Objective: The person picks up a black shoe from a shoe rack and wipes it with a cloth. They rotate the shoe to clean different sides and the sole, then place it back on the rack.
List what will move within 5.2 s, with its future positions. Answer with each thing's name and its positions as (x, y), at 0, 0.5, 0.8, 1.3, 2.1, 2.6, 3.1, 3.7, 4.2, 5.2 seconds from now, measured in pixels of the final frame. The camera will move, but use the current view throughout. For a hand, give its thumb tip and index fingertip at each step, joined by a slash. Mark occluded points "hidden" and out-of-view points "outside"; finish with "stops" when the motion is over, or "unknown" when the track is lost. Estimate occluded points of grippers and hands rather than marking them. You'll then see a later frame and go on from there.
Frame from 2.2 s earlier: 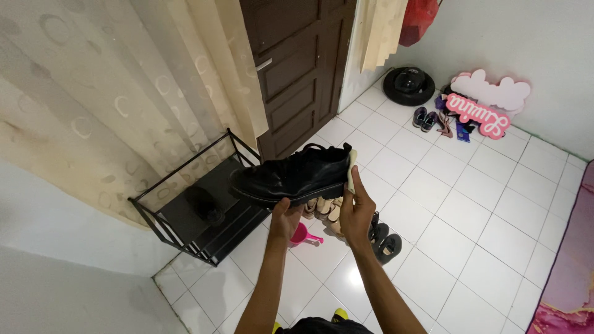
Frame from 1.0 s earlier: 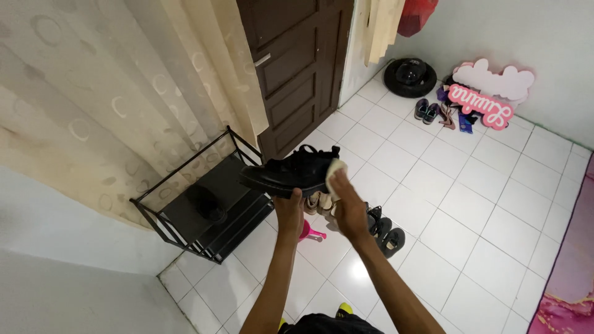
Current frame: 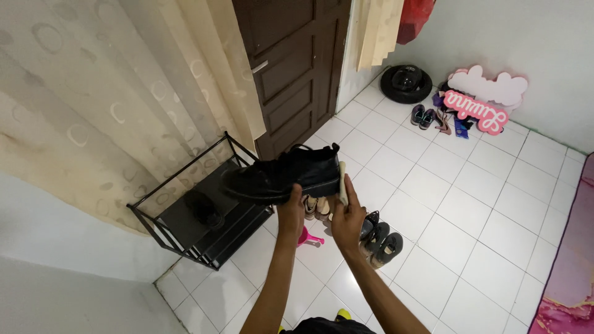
black leather lace-up shoe: (286, 176) (290, 178) (286, 171) (291, 170) (290, 166) (299, 174) (296, 169) (310, 179) (312, 179) (301, 170)
folded beige cloth: (343, 182) (345, 174) (316, 193) (325, 180) (322, 186) (337, 195) (330, 194) (336, 207) (355, 196) (331, 200)
left hand: (300, 184)/(292, 179) (295, 183)/(299, 183) (290, 173)/(299, 174) (296, 180)/(302, 176) (307, 166)/(286, 174) (300, 170)/(287, 181) (299, 171)/(287, 179) (299, 173)/(320, 175) (302, 181)/(319, 180) (296, 181)/(295, 180)
right hand: (336, 200)/(343, 174) (344, 187)/(342, 166) (317, 211)/(308, 191) (325, 199)/(319, 180) (333, 210)/(318, 183) (331, 222)/(338, 195) (327, 221)/(324, 199) (338, 221)/(332, 207) (359, 199)/(352, 199) (335, 217)/(323, 201)

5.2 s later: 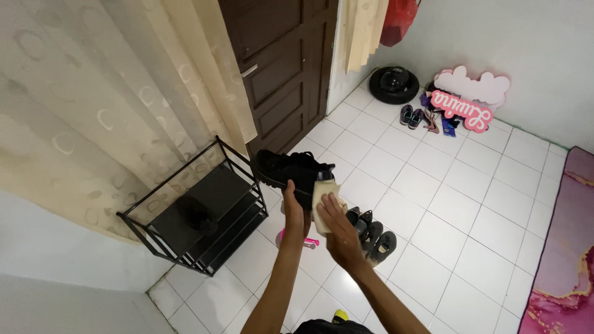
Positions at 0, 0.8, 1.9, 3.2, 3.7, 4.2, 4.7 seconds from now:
black leather lace-up shoe: (293, 174) (303, 177) (309, 189) (306, 193) (302, 193) (289, 183) (278, 179)
folded beige cloth: (325, 203) (328, 194) (366, 179) (326, 203) (318, 178) (324, 224) (311, 209)
left hand: (289, 185)/(288, 184) (298, 191)/(296, 182) (303, 184)/(305, 184) (301, 187)/(303, 190) (301, 187)/(302, 185) (279, 180)/(287, 183) (275, 170)/(273, 173)
right hand: (329, 220)/(317, 205) (329, 211)/(324, 187) (376, 185)/(375, 177) (330, 213)/(319, 199) (325, 201)/(313, 177) (336, 240)/(323, 229) (319, 223)/(305, 212)

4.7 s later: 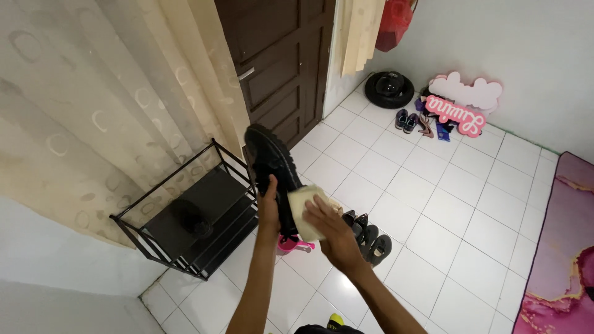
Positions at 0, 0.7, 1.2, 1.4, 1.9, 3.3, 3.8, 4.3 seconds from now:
black leather lace-up shoe: (276, 181) (273, 185) (290, 185) (305, 189) (298, 196) (291, 179) (293, 185) (290, 184)
folded beige cloth: (308, 211) (311, 215) (356, 184) (316, 161) (320, 185) (348, 194) (301, 155) (332, 163)
left hand: (272, 172)/(270, 176) (264, 180)/(270, 176) (274, 171)/(274, 174) (291, 173)/(289, 179) (286, 183)/(284, 178) (280, 169)/(271, 163) (285, 170)/(275, 160) (277, 177)/(267, 163)
right hand: (316, 225)/(302, 214) (314, 231)/(309, 216) (360, 197)/(357, 187) (326, 172)/(318, 153) (331, 197)/(324, 182) (362, 190)/(361, 182) (310, 172)/(300, 147) (341, 173)/(337, 164)

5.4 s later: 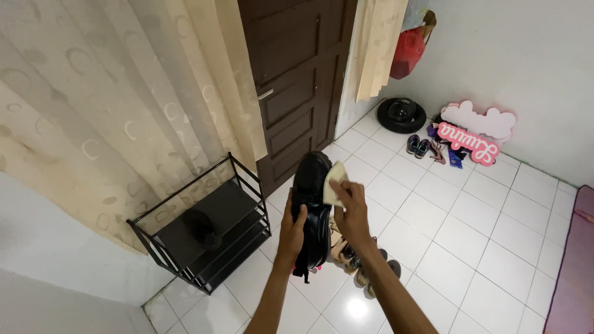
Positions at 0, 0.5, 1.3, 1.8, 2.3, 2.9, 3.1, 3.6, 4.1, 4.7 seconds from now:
black leather lace-up shoe: (312, 212) (314, 208) (321, 218) (318, 214) (315, 206) (321, 205) (313, 203) (316, 204) (320, 215) (333, 227)
folded beige cloth: (334, 183) (333, 218) (350, 189) (338, 236) (338, 218) (338, 204) (331, 257) (328, 234) (348, 239) (367, 173)
left hand: (303, 202)/(290, 188) (306, 201)/(293, 187) (315, 212)/(302, 194) (308, 209)/(298, 191) (302, 201)/(293, 186) (310, 196)/(298, 184) (304, 204)/(294, 183) (305, 200)/(292, 186) (299, 200)/(305, 191) (307, 207)/(328, 204)
right hand: (339, 200)/(328, 182) (340, 220)/(333, 210) (347, 186)/(344, 181) (336, 227)/(332, 222) (330, 212)/(331, 205) (332, 198)/(334, 185) (329, 251)/(319, 241) (328, 243)/(316, 232) (337, 228)/(350, 201) (361, 164)/(377, 157)

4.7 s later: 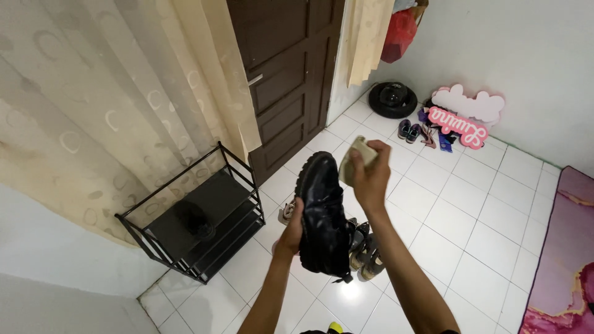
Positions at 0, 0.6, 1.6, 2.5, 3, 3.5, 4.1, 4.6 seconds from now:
black leather lace-up shoe: (323, 215) (313, 210) (324, 217) (311, 196) (323, 204) (320, 212) (327, 217) (325, 211)
folded beige cloth: (356, 160) (329, 213) (331, 160) (324, 187) (368, 180) (316, 167) (325, 156) (348, 168)
left hand: (297, 196)/(318, 193) (299, 185)/(297, 177) (311, 195)/(310, 178) (296, 172)/(305, 170) (306, 176)/(305, 164) (307, 187)/(303, 177) (317, 196)/(317, 177) (318, 193)/(314, 176)
right hand: (351, 151)/(366, 144) (336, 220)/(326, 217) (334, 182)/(322, 164) (321, 206)/(311, 185) (379, 181)/(379, 173) (326, 180)/(313, 165) (332, 167)/(326, 148) (360, 171)/(347, 176)

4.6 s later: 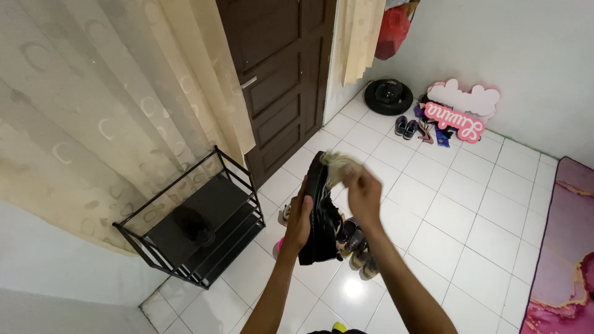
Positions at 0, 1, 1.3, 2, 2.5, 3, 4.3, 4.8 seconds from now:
black leather lace-up shoe: (320, 212) (293, 189) (298, 192) (301, 194) (308, 194) (323, 195) (317, 208) (322, 203)
folded beige cloth: (341, 167) (317, 235) (351, 214) (357, 218) (332, 223) (324, 227) (330, 187) (360, 200)
left hand: (311, 194)/(307, 177) (262, 186)/(284, 173) (265, 191)/(258, 174) (268, 183)/(283, 178) (293, 190)/(294, 184) (310, 209)/(316, 188) (326, 207)/(316, 199) (323, 199)/(315, 189)
right hand: (352, 170)/(340, 175) (319, 255)/(310, 247) (360, 220)/(356, 205) (364, 218)/(361, 213) (329, 240)/(325, 226) (329, 246)/(309, 234) (338, 204)/(326, 185) (369, 203)/(360, 190)

